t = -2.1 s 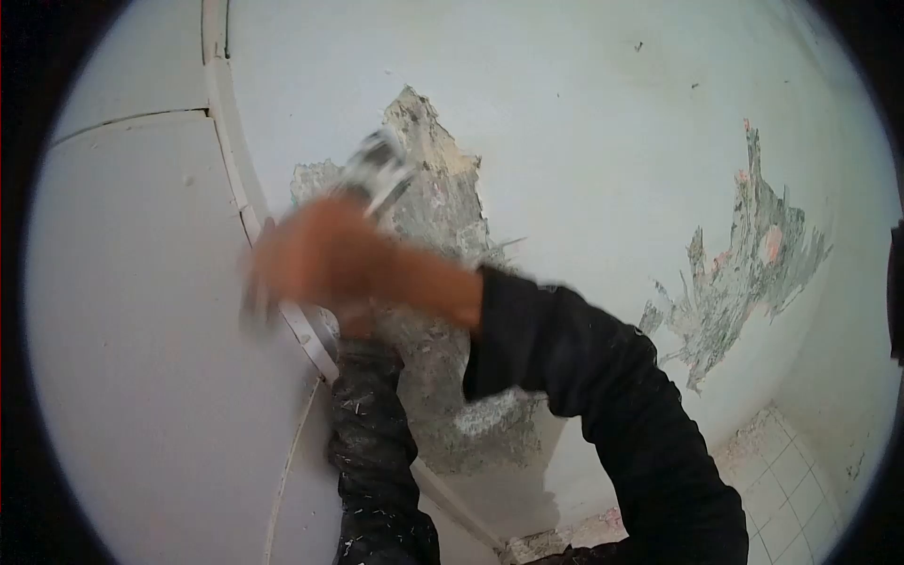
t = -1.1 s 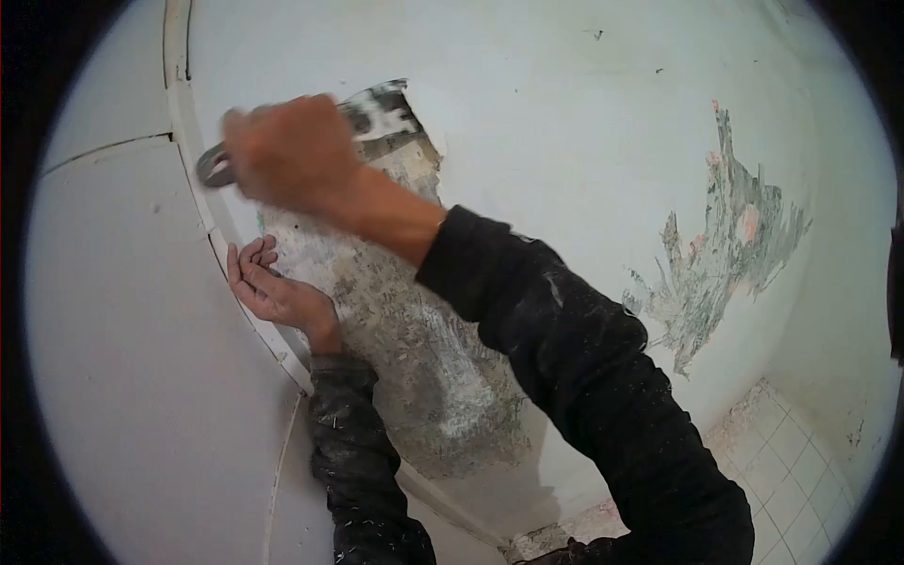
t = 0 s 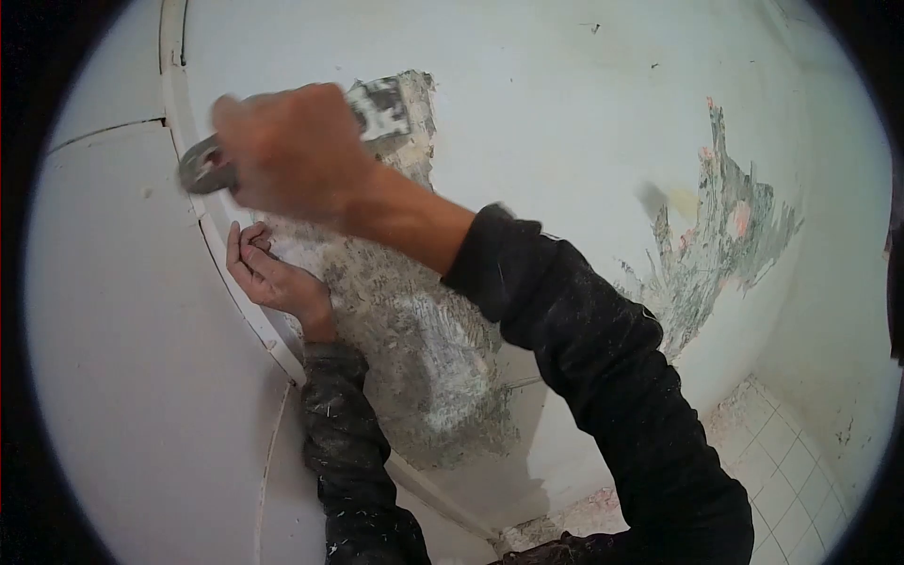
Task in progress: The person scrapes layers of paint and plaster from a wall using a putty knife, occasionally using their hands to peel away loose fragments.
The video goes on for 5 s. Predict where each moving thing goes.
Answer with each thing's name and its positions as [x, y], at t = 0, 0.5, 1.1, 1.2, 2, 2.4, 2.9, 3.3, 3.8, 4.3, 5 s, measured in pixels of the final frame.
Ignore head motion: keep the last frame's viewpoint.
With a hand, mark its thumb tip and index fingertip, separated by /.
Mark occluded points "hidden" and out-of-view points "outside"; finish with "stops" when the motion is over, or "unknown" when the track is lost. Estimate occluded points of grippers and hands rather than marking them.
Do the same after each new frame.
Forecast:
metal putty knife with grey handle: [322, 127] [326, 123] [405, 110] [402, 113] [655, 257] [638, 459] [594, 438] [305, 340] [437, 199] [403, 262] [417, 290]
left hand: [245, 251]/[238, 227] [265, 226]/[253, 209] [274, 202]/[256, 171] [279, 201]/[262, 173] [412, 164]/[402, 129] [431, 198]/[418, 162] [445, 214]/[406, 185] [296, 301]/[271, 283] [296, 310]/[269, 290] [288, 316]/[263, 296] [287, 311]/[265, 291]
right hand: [216, 173]/[242, 155] [222, 158]/[249, 150] [310, 141]/[329, 120] [300, 137]/[320, 115] [646, 249]/[657, 259] [622, 448]/[628, 460] [572, 424]/[581, 437] [269, 412]/[256, 398] [304, 330]/[306, 311] [308, 376]/[314, 366] [359, 361]/[371, 350]

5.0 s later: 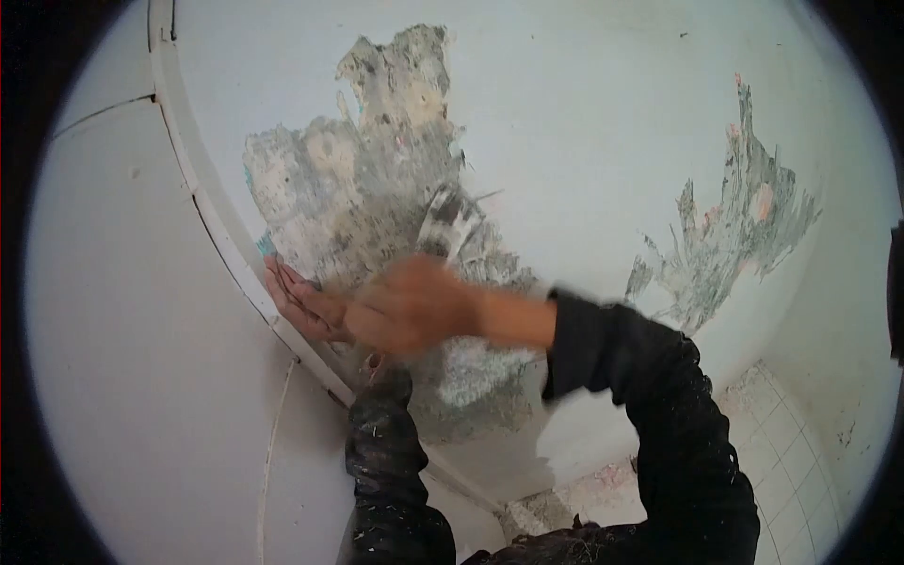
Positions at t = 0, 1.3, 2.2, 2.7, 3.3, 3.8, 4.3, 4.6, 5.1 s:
metal putty knife with grey handle: [428, 261] [441, 307] [541, 324] [638, 464] [595, 477] [615, 495] [655, 475] [704, 446] [725, 419]
left hand: [287, 286]/[264, 266] [293, 290]/[270, 268] [434, 243]/[409, 206] [518, 248]/[510, 209] [515, 239]/[506, 208] [515, 235]/[502, 202] [512, 210]/[507, 203] [516, 206]/[506, 208] [527, 205]/[509, 214]
right hand: [365, 339]/[378, 328] [400, 360]/[398, 349] [508, 360]/[521, 371] [628, 459]/[635, 467] [582, 472]/[596, 477] [603, 488]/[613, 494] [644, 473]/[653, 475] [694, 448]/[702, 447] [716, 416]/[726, 418]

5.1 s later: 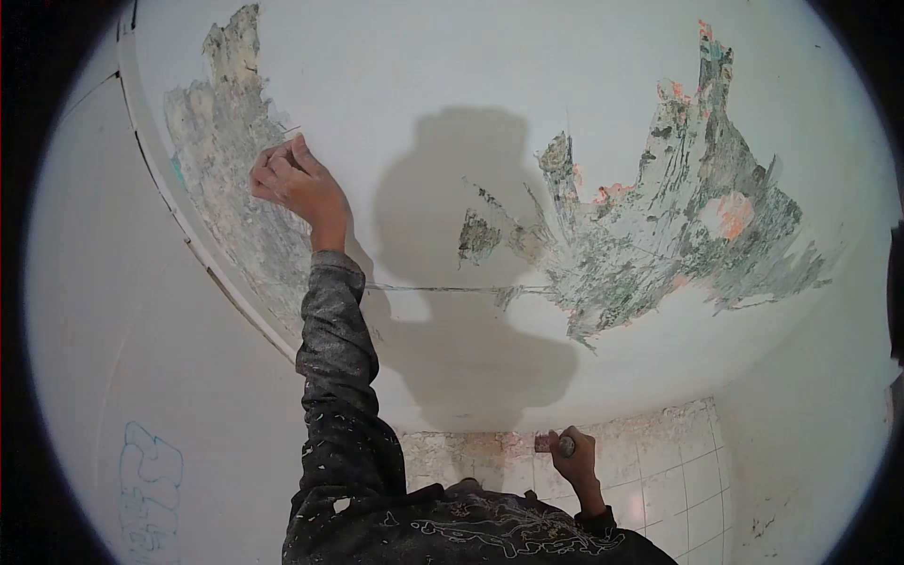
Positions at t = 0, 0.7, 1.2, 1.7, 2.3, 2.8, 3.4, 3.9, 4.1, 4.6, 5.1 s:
metal putty knife with grey handle: [562, 445] [553, 398] [610, 332] [585, 288] [558, 293] [565, 293] [551, 308] [546, 302] [560, 324] [573, 337] [558, 320]
left hand: [303, 141]/[296, 148] [447, 305]/[446, 286] [498, 314]/[466, 299] [482, 353]/[471, 341] [473, 350]/[456, 335] [504, 336]/[465, 322] [502, 349]/[468, 321] [486, 365]/[482, 360] [493, 379]/[508, 378] [504, 375]/[518, 374] [504, 375]/[516, 371]
right hand: [551, 436]/[564, 444] [566, 372]/[569, 387] [623, 324]/[625, 330] [596, 295]/[606, 306] [557, 323]/[575, 320] [565, 342]/[581, 338] [540, 343]/[550, 338] [530, 343]/[550, 338] [539, 352]/[558, 344] [562, 365]/[578, 361] [545, 366]/[555, 351]

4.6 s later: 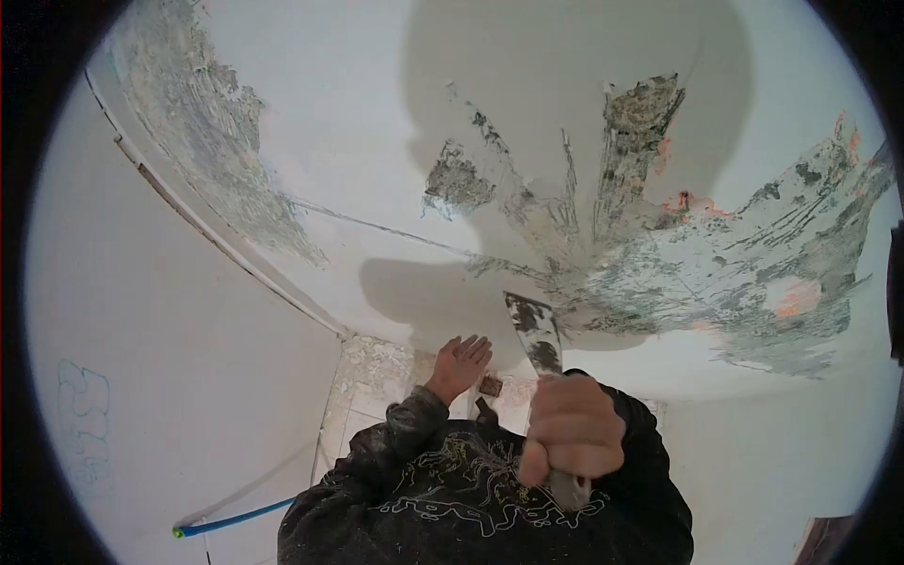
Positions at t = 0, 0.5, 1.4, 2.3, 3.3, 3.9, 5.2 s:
metal putty knife with grey handle: [547, 374] [533, 366] [520, 329] [528, 354] [526, 365] [539, 374] [538, 376]
left hand: [460, 338]/[477, 338] [459, 338]/[475, 334] [464, 346]/[471, 333] [459, 326]/[475, 319] [465, 332]/[479, 326] [468, 337]/[486, 332] [457, 348]/[475, 342]
right hand: [518, 407]/[540, 410] [489, 424]/[510, 415] [480, 393]/[513, 389] [487, 404]/[511, 399] [505, 413]/[505, 404] [482, 415]/[516, 405] [484, 421]/[505, 416]

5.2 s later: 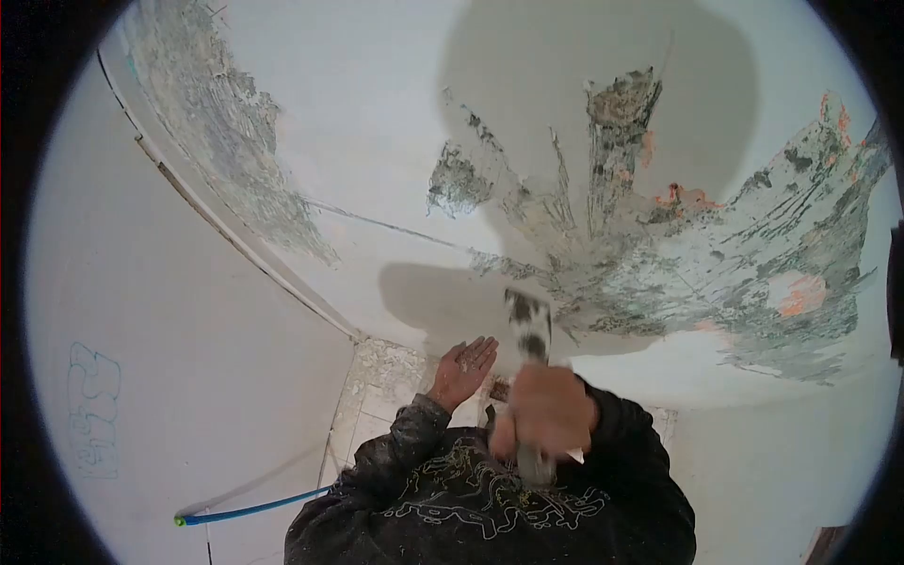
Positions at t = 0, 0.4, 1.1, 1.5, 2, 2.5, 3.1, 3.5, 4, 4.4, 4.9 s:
metal putty knife with grey handle: [533, 364] [516, 346] [525, 324] [518, 362] [515, 349] [504, 326] [494, 361] [487, 329] [481, 332] [504, 348] [506, 362]
left hand: [464, 346]/[482, 342] [486, 346]/[488, 338] [456, 352]/[478, 344] [469, 342]/[483, 335] [464, 334]/[488, 323] [477, 354]/[495, 345] [452, 344]/[469, 336] [456, 339]/[471, 331] [458, 336]/[483, 328] [472, 346]/[483, 340] [464, 344]/[481, 336]
right hand: [479, 407]/[500, 402] [478, 366]/[484, 371] [477, 392]/[502, 382] [495, 385]/[505, 379] [460, 370]/[493, 363] [474, 373]/[498, 381] [445, 369]/[447, 358] [463, 370]/[471, 365] [447, 384]/[462, 381] [446, 393]/[474, 387] [466, 375]/[481, 381]

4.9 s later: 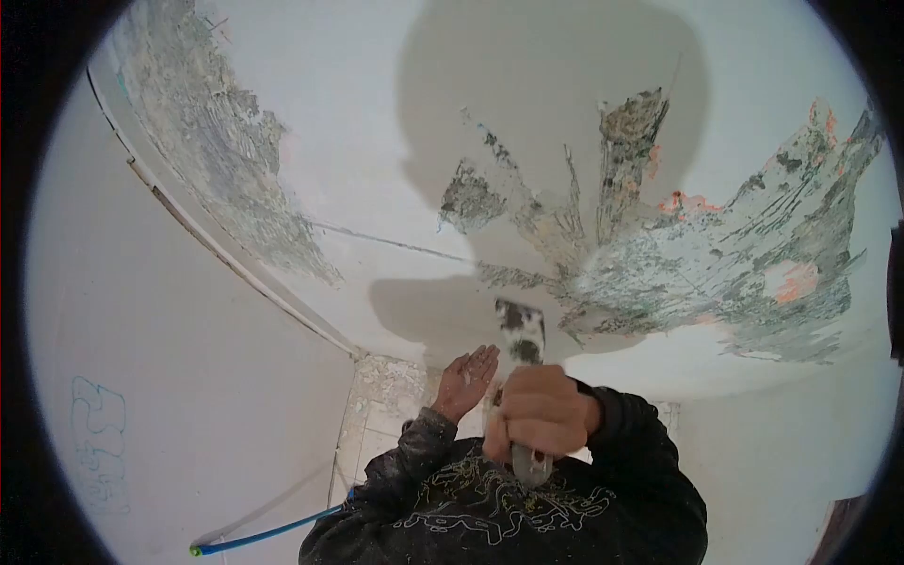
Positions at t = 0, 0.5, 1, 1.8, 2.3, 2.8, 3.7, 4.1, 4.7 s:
metal putty knife with grey handle: [525, 370] [507, 365] [503, 364] [545, 344] [548, 361] [539, 367] [583, 384] [622, 403] [615, 393]
left hand: [474, 355]/[489, 346] [463, 356]/[480, 346] [470, 348]/[483, 337] [472, 355]/[488, 347] [475, 347]/[490, 340] [475, 354]/[494, 351] [477, 353]/[495, 344] [480, 386]/[483, 372] [536, 315]/[509, 290]
right hand: [487, 386]/[503, 391] [463, 372]/[468, 363] [465, 386]/[471, 373] [501, 397]/[513, 389] [501, 421]/[522, 411] [497, 394]/[505, 384] [565, 372]/[571, 384] [612, 389]/[617, 406] [600, 387]/[609, 396]

